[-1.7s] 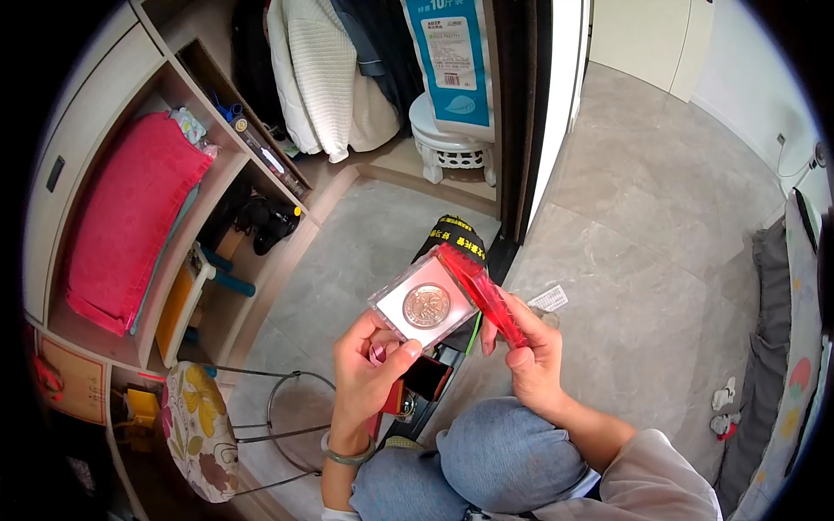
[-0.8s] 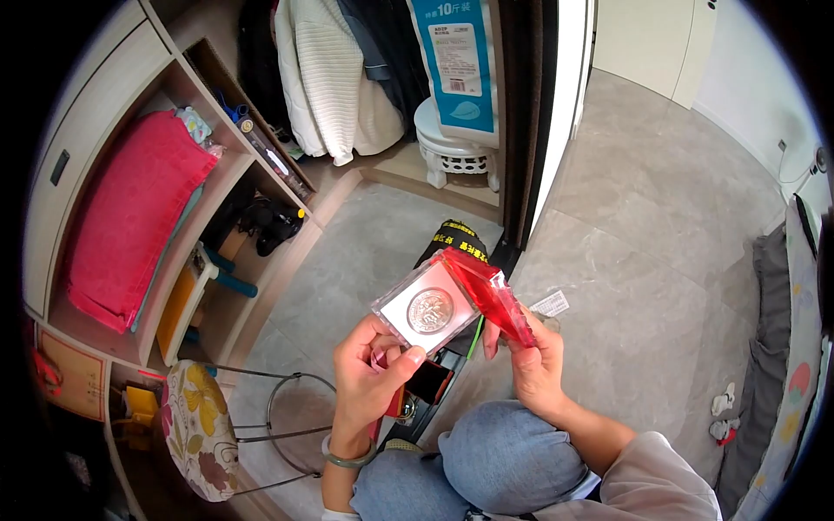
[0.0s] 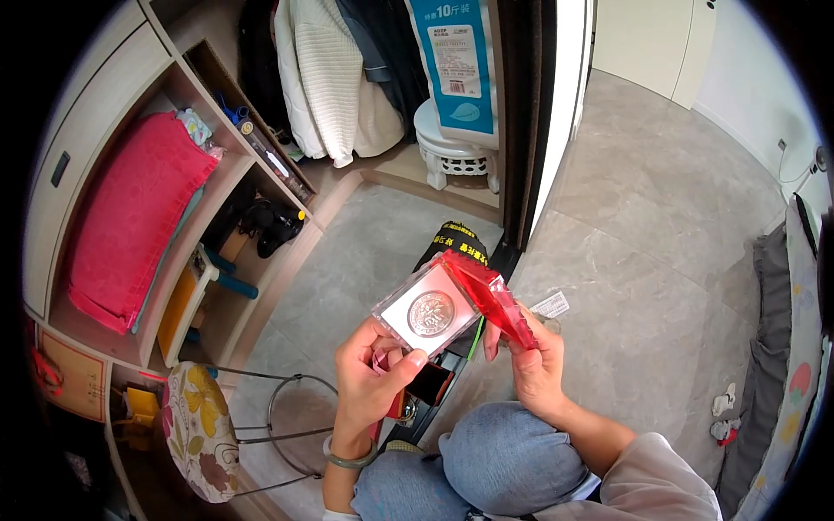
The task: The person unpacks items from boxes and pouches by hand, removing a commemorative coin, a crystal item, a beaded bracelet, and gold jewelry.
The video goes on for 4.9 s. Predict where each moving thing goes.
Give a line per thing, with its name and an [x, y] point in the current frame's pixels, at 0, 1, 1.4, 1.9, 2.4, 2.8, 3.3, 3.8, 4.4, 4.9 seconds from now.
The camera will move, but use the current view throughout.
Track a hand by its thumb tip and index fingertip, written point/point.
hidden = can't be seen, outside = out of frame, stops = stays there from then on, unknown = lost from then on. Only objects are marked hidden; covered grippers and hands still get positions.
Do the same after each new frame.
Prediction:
right hand: [530, 362]/[490, 285] [527, 356]/[488, 286] [522, 350]/[489, 287] [519, 349]/[489, 287] stops

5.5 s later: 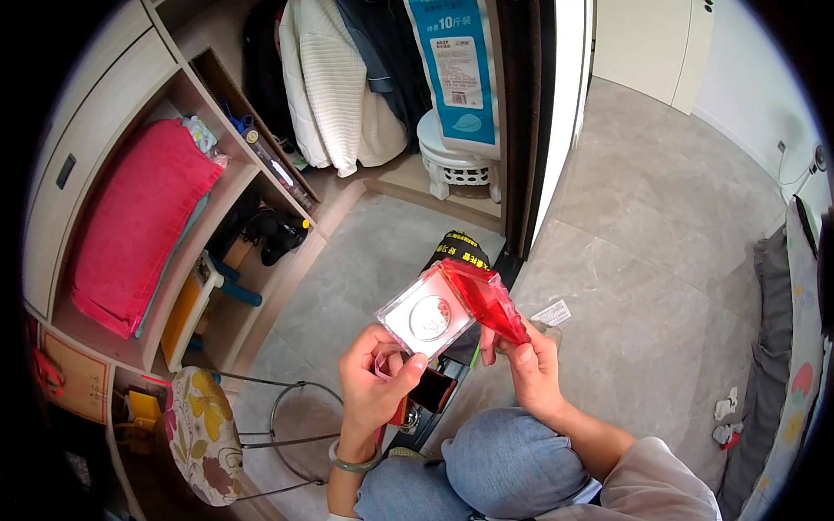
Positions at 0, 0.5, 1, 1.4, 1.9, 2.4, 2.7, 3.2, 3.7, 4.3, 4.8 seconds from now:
clear coin case with red lid: [446, 310] [460, 315] [473, 349] [432, 329] [430, 348] [434, 349] [436, 350] [444, 349] stops
left hand: [422, 354]/[408, 344] [452, 381]/[445, 348] [445, 358]/[434, 322] [398, 333]/[389, 312] [383, 358]/[373, 335] [388, 363]/[376, 341] [391, 364]/[376, 344] [393, 363]/[384, 346] [403, 368]/[390, 349] stops
right hand: [516, 351]/[486, 298] [524, 302]/[490, 314] [513, 297]/[488, 323] [480, 325]/[464, 303] [472, 359]/[459, 333] [479, 361]/[466, 334] [482, 358]/[468, 339] [494, 350]/[477, 340] [496, 343]/[492, 344] [497, 343]/[492, 341] unknown

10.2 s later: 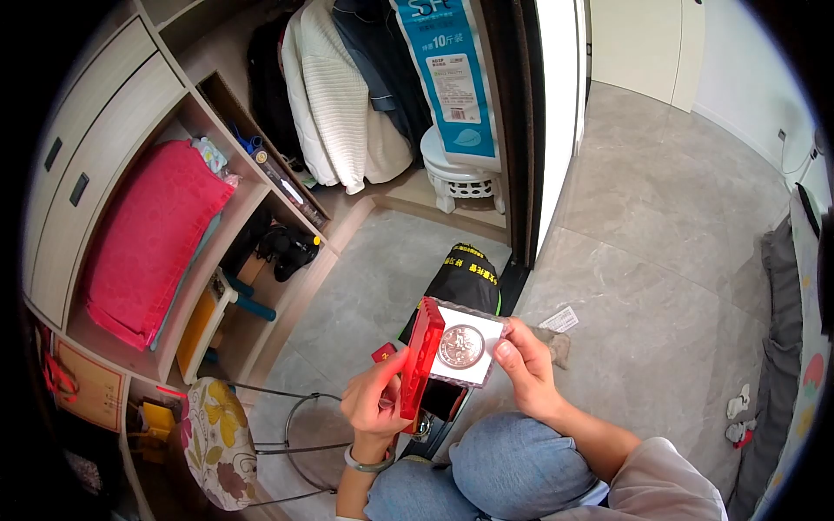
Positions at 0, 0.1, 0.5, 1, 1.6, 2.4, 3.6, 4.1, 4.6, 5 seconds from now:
clear coin case with red lid: [450, 349] [450, 349] [451, 350] [452, 343] [464, 336] [438, 360] [384, 330] [359, 322] [432, 347] [478, 355]
pink paper card: hidden hidden hidden hidden hidden [346, 384] [391, 371] [400, 364] [402, 366] [408, 363]
left hand: [407, 369]/[397, 350] [414, 376]/[394, 354] [407, 370]/[399, 351] [419, 370]/[396, 351] [446, 373]/[435, 340] [338, 365]/[345, 344] [392, 400]/[390, 392] [404, 393]/[400, 385] [406, 389]/[402, 384] [411, 388]/[409, 382]
right hand: [496, 344]/[488, 343] [497, 345]/[489, 343] [497, 345]/[489, 343] [497, 339]/[484, 335] [509, 324]/[483, 322] [523, 339]/[506, 343] [455, 314]/[452, 320] [429, 314]/[425, 318] [468, 342]/[466, 349] [491, 361]/[497, 359]

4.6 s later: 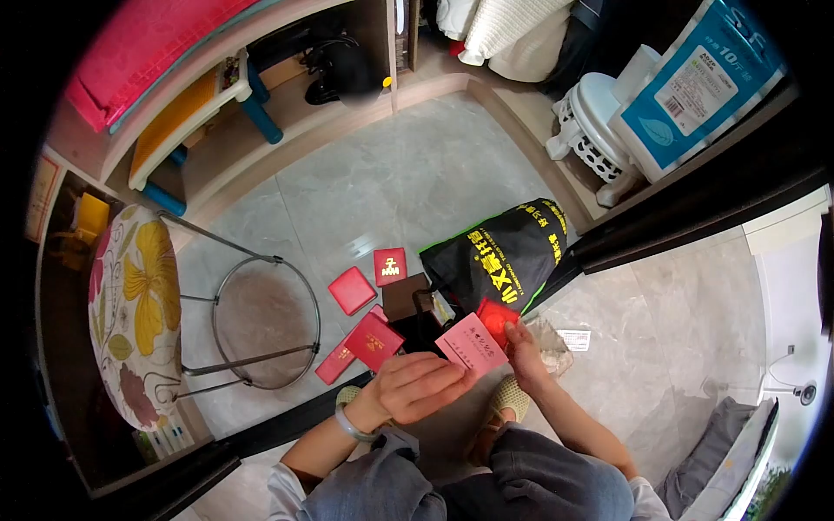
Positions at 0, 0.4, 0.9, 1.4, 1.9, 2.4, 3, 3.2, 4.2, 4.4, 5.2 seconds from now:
clear coin case with red lid: [496, 322] [503, 333] [469, 357] [469, 357] hidden hidden hidden hidden [490, 340] [492, 341] [459, 359]
pink paper card: [472, 346] [481, 345] [475, 328] [484, 341] [475, 336] [486, 322] [493, 319] [494, 318] hidden hidden hidden
plain red square box: [351, 290] [351, 290] [351, 290] [353, 288] [415, 318] [450, 345] [468, 336] [468, 335] [434, 336] [440, 340] [460, 374]
left hand: [457, 375]/[466, 377] [463, 377]/[475, 377] [463, 364]/[476, 351] [355, 310]/[339, 275] [427, 348]/[406, 290] [458, 368]/[439, 319] [481, 361]/[454, 322] [479, 364]/[448, 315] [429, 331]/[430, 318] [436, 334]/[436, 320] [463, 353]/[453, 338]
right hand: [511, 320]/[499, 322] [497, 336]/[499, 334] [491, 319]/[473, 315] [489, 336]/[479, 332] [479, 335]/[468, 335] [492, 327]/[479, 327] [477, 342]/[475, 328] [490, 331]/[485, 312] [487, 357]/[501, 322] [494, 357]/[501, 321] [469, 380]/[481, 319]

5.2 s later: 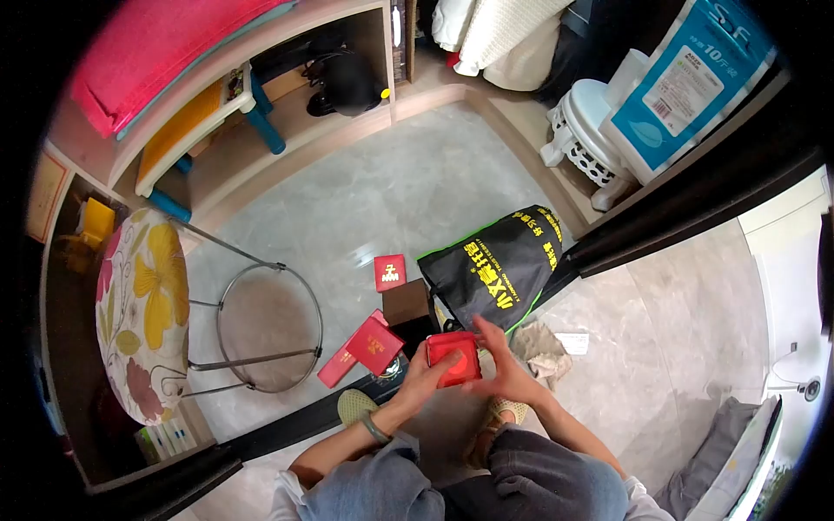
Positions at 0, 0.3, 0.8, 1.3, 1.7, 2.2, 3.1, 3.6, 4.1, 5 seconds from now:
clear coin case with red lid: [452, 357] [471, 363] [581, 391] [583, 401] stops
plain red square box: [453, 371] [473, 380] [577, 399] [581, 407] [581, 407] [581, 407] [581, 407] [581, 407] [581, 407] hidden
black tote bag with yellow lettering: [493, 268] [493, 268] [498, 272] [528, 264] [522, 274] [483, 283] [464, 289] [501, 287] [501, 283] [497, 312]
dark green small box: hidden hidden hidden hidden hidden hidden [520, 347] [573, 362] [608, 369] hidden
small red pouch: hidden hidden hidden [522, 333] [522, 333] [541, 285] [501, 363] [555, 388] [583, 385] [583, 385]
left hand: [459, 354]/[449, 341] [478, 367]/[467, 343] [440, 329]/[444, 322] [551, 233]/[546, 238] [591, 222]/[590, 211] [580, 255]/[561, 272] [498, 322]/[498, 283] [507, 291]/[513, 255] [518, 334]/[520, 296] [471, 297]/[456, 295]
right hand: [465, 380]/[475, 320] [485, 359]/[480, 338] [596, 391]/[591, 388] [593, 393]/[606, 393] [553, 335]/[547, 315] [531, 290]/[527, 273] [506, 333]/[491, 329] [548, 378]/[563, 355] [483, 329]/[476, 312] [502, 336]/[506, 311]

